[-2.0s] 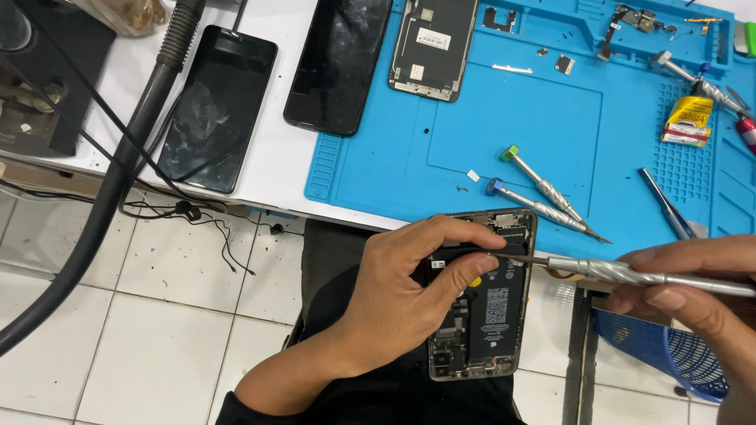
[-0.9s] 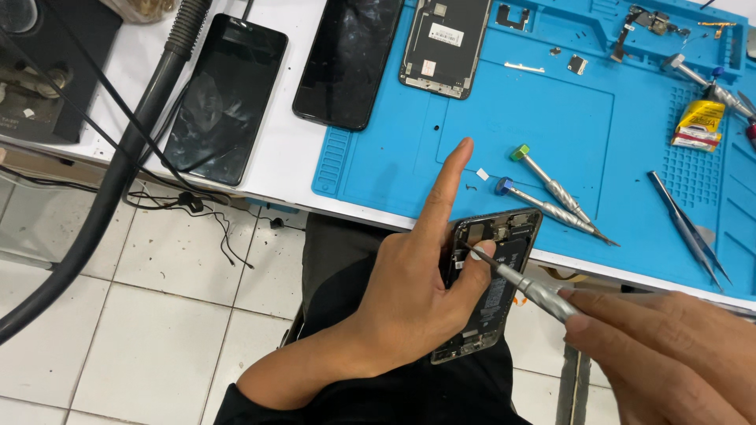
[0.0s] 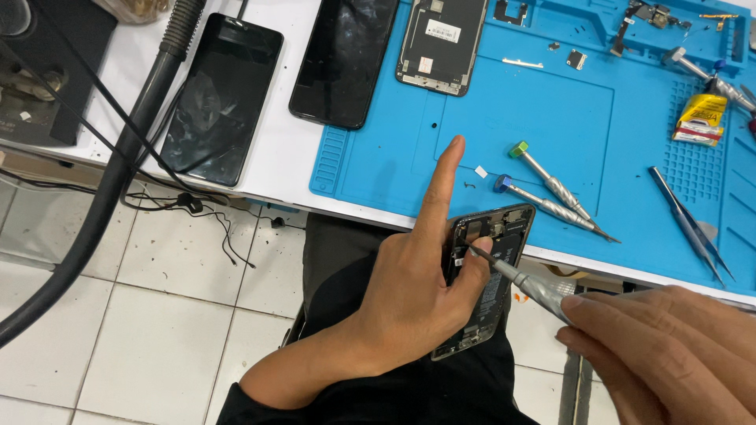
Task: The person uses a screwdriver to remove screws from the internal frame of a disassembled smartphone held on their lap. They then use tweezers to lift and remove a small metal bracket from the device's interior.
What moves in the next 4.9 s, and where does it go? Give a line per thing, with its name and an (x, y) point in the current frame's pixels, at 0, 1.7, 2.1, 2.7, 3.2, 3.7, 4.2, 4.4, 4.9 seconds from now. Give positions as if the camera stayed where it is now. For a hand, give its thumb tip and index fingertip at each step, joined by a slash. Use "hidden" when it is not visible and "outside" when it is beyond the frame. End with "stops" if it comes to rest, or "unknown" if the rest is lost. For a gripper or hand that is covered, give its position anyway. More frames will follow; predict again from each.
opened smartphone with exposed battery: (484, 284) (469, 277) (473, 278) (500, 300) (534, 323) (542, 363) (527, 369) (527, 377) (529, 389)
silver precision screwdriver with round metal cap: (547, 296) (506, 227) (483, 229) (697, 288) (635, 355) outside outside outside outside
left hand: (483, 248)/(452, 143) (465, 219)/(444, 136) (466, 222)/(447, 136) (484, 228)/(509, 197) (530, 273)/(546, 239) (531, 320)/(539, 286) (526, 331)/(532, 301) (524, 339)/(531, 307) (514, 355)/(529, 322)
right hand: (551, 348)/(556, 299) (510, 251)/(512, 216) (486, 266)/(501, 220) (725, 268)/(696, 269) (548, 312)/(558, 295) (555, 365)/(567, 353) (542, 371)/(560, 359) (540, 381)/(557, 359) (537, 397)/(552, 369)

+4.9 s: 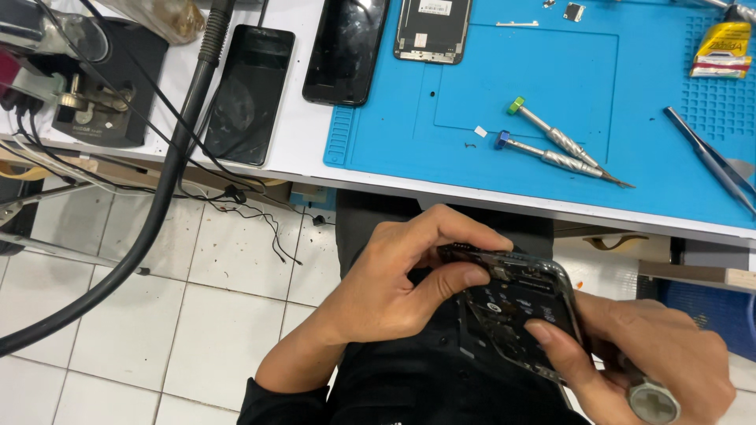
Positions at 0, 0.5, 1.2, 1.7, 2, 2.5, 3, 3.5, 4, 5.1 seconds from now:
opened smartphone with exposed battery: (514, 309) (518, 315) (515, 319) (512, 315) (513, 319) (520, 316) (520, 310) (523, 315) (530, 317) (552, 257)
silver precision screwdriver with round metal cap: (641, 390) (642, 400) (650, 389) (641, 380) (643, 371) (656, 346) (648, 343) (656, 348) (654, 374) (654, 299)
left hand: (486, 269)/(500, 241) (489, 280)/(499, 247) (487, 276)/(501, 245) (484, 272)/(497, 246) (482, 274)/(495, 249) (489, 278)/(505, 238) (501, 269)/(508, 239) (498, 297)/(520, 237) (522, 294)/(529, 249) (523, 233)/(535, 208)
right hand: (530, 324)/(548, 302) (532, 330)/(546, 308) (533, 329)/(553, 314) (528, 326)/(551, 305) (530, 324)/(551, 300) (541, 310)/(561, 296) (538, 310)/(561, 294) (546, 310)/(567, 305) (544, 321)/(567, 299) (569, 265)/(585, 239)

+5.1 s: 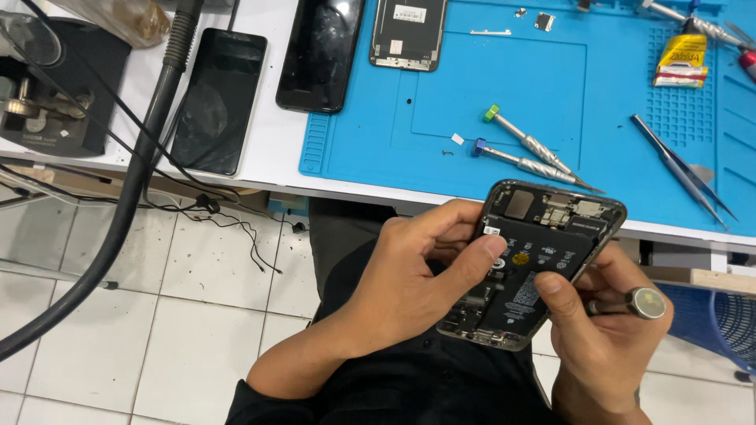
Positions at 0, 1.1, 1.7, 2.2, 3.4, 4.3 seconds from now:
opened smartphone with exposed battery: (528, 266) (509, 300) (509, 293) (514, 293) (524, 289) (528, 296)
silver precision screwdriver with round metal cap: (626, 305) (579, 216) (591, 222) (607, 223) (639, 232) (655, 238)
left hand: (498, 244)/(510, 217) (500, 299)/(527, 243) (495, 285)/(521, 238) (481, 292)/(516, 228) (485, 281)/(521, 247) (489, 291)/(525, 253)
right hand: (544, 273)/(559, 246) (518, 253)/(530, 228) (531, 237)/(547, 221) (534, 230)/(554, 218) (554, 227)/(578, 221) (562, 236)/(587, 227)

